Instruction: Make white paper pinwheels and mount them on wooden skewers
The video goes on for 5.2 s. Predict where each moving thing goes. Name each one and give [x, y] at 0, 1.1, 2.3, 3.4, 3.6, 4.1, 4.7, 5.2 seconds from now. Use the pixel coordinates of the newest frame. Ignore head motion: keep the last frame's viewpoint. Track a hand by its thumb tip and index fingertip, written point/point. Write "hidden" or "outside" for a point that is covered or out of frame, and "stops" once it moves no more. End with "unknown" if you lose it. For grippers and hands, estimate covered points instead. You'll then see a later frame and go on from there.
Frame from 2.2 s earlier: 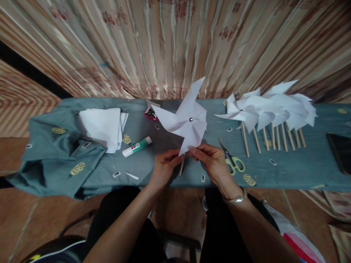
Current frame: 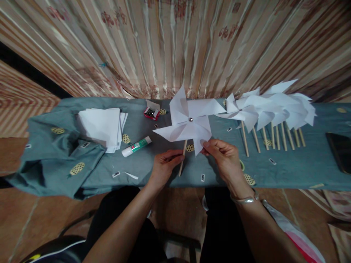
white paper pinwheel on a wooden skewer: [190, 121] [194, 122] [191, 121] [187, 118] [188, 118] [191, 119] [179, 113] [189, 104]
left hand: [186, 156]/[185, 153] [187, 158]/[186, 155] [186, 158]/[184, 153] [184, 155]/[183, 150] [184, 155]/[184, 150] [185, 155]/[186, 151] [185, 150]/[184, 148] [187, 148]/[186, 143]
right hand: [203, 143]/[203, 150] [188, 150]/[189, 156] [217, 137]/[218, 137] [196, 150]/[198, 154] [192, 152]/[194, 157] [184, 155]/[185, 162] [181, 161]/[182, 163] [189, 152]/[188, 154]

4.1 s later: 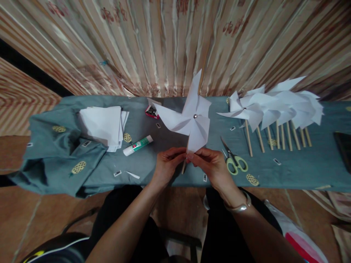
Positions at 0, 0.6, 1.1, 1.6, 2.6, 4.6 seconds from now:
white paper pinwheel on a wooden skewer: [194, 118] [182, 113] [191, 105] [225, 87] [223, 110] [223, 113]
black smartphone: [344, 150] [344, 150] [344, 150] [344, 150] [344, 150] [221, 142]
left hand: [188, 155]/[188, 151] [188, 150]/[186, 147] [190, 148]/[188, 142] [192, 150]/[190, 145] [196, 152]/[196, 147] [199, 161]/[200, 144]
right hand: [187, 155]/[187, 162] [183, 161]/[184, 163] [192, 151]/[190, 154] [233, 132]/[231, 135] [231, 140]/[231, 144] [238, 168]/[235, 150]

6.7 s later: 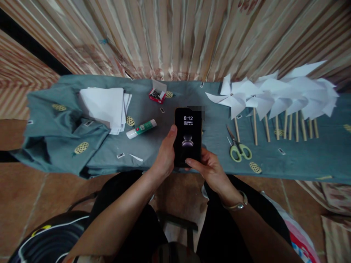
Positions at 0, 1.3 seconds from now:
left hand: [174, 124]/[190, 133] [177, 124]/[192, 126]
right hand: [186, 160]/[186, 153] [199, 150]/[193, 151]

